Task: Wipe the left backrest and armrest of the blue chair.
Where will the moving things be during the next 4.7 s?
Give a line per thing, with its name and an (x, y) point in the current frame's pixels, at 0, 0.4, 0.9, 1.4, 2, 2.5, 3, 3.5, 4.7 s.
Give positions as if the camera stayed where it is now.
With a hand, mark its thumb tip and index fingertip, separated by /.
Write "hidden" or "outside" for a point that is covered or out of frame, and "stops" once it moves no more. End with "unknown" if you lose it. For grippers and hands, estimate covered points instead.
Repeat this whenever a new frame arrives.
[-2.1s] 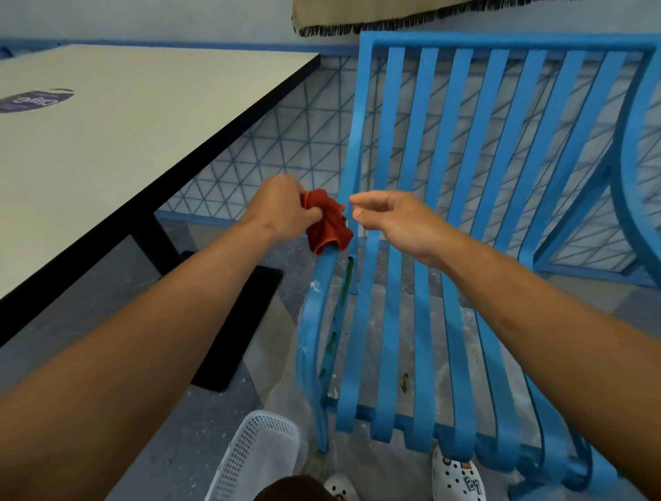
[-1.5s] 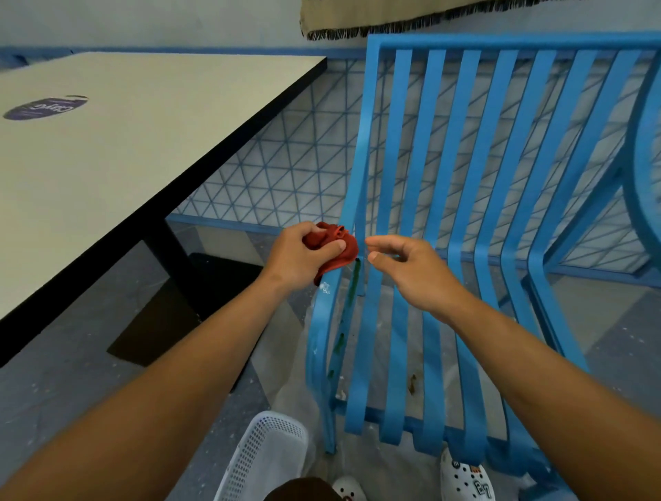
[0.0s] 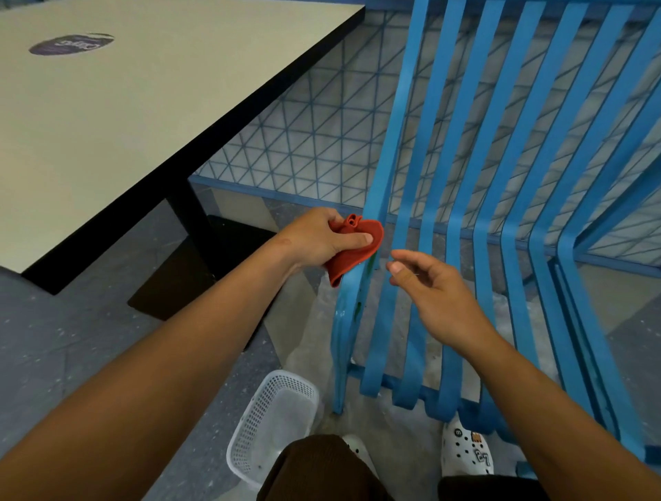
red cloth: (354, 248) (344, 280) (352, 257) (351, 252) (350, 269) (346, 275) (333, 319) (340, 303) (328, 352)
left hand: (379, 238)/(352, 237) (361, 270)/(341, 266) (364, 244)/(347, 244) (369, 237)/(349, 239) (368, 257)/(353, 265) (360, 256)/(349, 271) (343, 312)/(337, 313) (349, 293)/(330, 300) (338, 360)/(343, 336)
right hand: (393, 264)/(388, 250) (397, 274)/(392, 258) (363, 283)/(363, 272) (356, 294)/(361, 276) (357, 304)/(352, 296) (380, 261)/(369, 263) (373, 248)/(363, 258) (373, 243)/(363, 261) (349, 285)/(345, 293)

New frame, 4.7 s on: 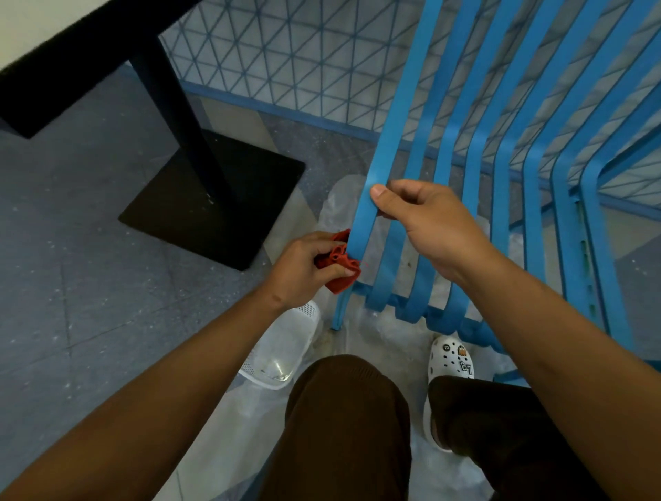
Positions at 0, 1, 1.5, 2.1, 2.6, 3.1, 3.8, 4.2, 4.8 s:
red cloth: (341, 262) (341, 271) (341, 265) (338, 284) (339, 287) (339, 275) (337, 287) (337, 286) (333, 293)
left hand: (352, 271)/(358, 248) (356, 278)/(351, 261) (350, 275)/(354, 253) (347, 295)/(354, 272) (351, 286)/(351, 269) (355, 274)/(353, 253) (356, 286)/(335, 275) (356, 287)/(339, 272) (353, 292)/(330, 280)
right hand: (374, 187)/(367, 198) (372, 209)/(364, 220) (373, 278)/(383, 260) (380, 290)/(379, 263) (379, 288)/(380, 261) (380, 287)/(382, 255) (379, 284)/(380, 256) (384, 283)/(380, 258) (384, 282)/(380, 258)

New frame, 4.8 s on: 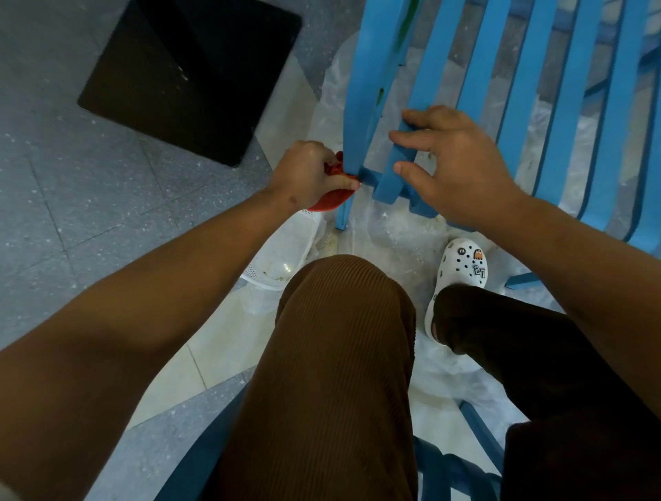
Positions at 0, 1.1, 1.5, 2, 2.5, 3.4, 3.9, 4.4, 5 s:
red cloth: (335, 186) (333, 190) (331, 199) (325, 228) (337, 220) (339, 216) (340, 220) (348, 214) (344, 222)
left hand: (359, 184)/(331, 171) (354, 188)/(332, 176) (352, 191)/(329, 184) (329, 200)/(331, 208) (330, 202)/(333, 201) (349, 164)/(346, 156) (343, 173)/(341, 171) (340, 171)/(340, 171) (343, 178)/(342, 164)
right hand: (400, 166)/(396, 134) (399, 166)/(393, 134) (398, 160)/(395, 122) (338, 219)/(334, 213) (329, 217)/(342, 200) (339, 196)/(346, 209) (336, 200)/(345, 216) (350, 194)/(354, 198) (348, 203)/(355, 213)

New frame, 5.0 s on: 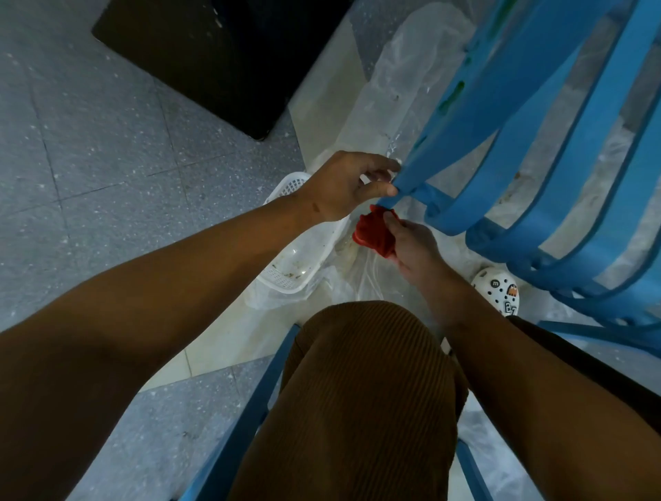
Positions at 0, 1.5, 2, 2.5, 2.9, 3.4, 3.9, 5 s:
red cloth: (375, 231) (363, 236) (362, 227) (363, 228) (377, 206) (393, 192) (439, 159) outside
left hand: (391, 188)/(392, 169) (391, 187)/(384, 164) (400, 186)/(388, 165) (397, 184)/(386, 165) (411, 162)/(397, 150) (403, 207)/(407, 166) (463, 140)/(470, 102) unknown
right hand: (385, 212)/(389, 223) (375, 225)/(383, 234) (366, 224)/(360, 224) (371, 224)/(366, 229) (395, 203)/(398, 203) (413, 198)/(401, 190) (485, 175)/(470, 146) unknown

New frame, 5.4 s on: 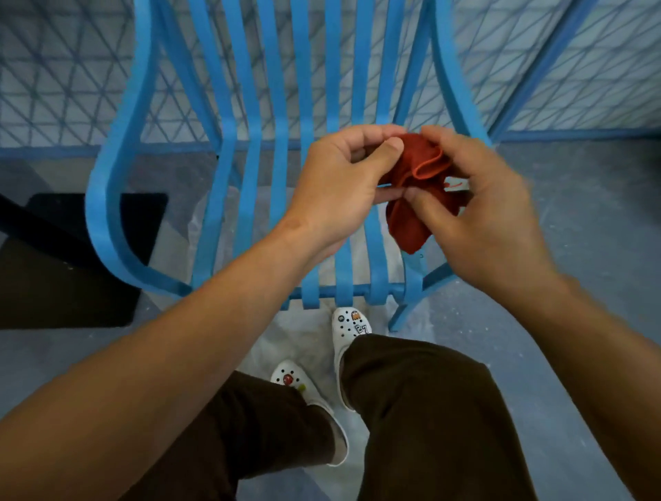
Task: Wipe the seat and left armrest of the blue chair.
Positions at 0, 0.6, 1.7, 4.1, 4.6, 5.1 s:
red cloth: (418, 188) (558, 196) (431, 271) hidden (415, 214) (423, 242)
left hand: (395, 146)/(406, 139) (414, 236)/(413, 220) (415, 231)/(403, 208) (413, 208)/(401, 179) stops
right hand: (410, 189)/(424, 129) (570, 177)/(580, 150) (427, 269)/(423, 260) unknown

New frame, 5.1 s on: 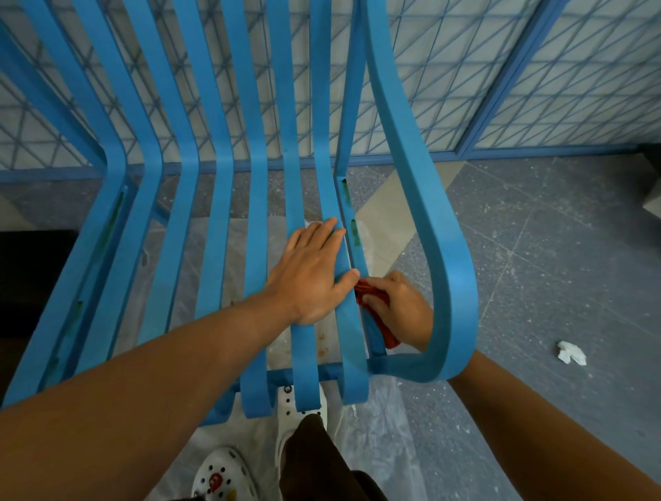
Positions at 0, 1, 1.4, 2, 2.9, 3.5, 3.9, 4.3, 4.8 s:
red cloth: (374, 308) (373, 299) (361, 245) (375, 291) (361, 240) (357, 225) (361, 246) (358, 226) (352, 208)
left hand: (356, 267)/(340, 223) (351, 223)/(341, 196) (351, 222)/(342, 194) (360, 259)/(341, 212) (332, 226)/(324, 191) (332, 223)/(326, 189) (334, 222)/(327, 184) (336, 213)/(329, 173) (336, 213)/(330, 173)
right hand: (379, 286)/(372, 266) (363, 282)/(378, 286) (352, 224)/(362, 238) (365, 267)/(373, 265) (356, 217)/(365, 226) (349, 203)/(361, 216) (353, 223)/(369, 230) (348, 201)/(358, 208) (345, 195)/(358, 210)

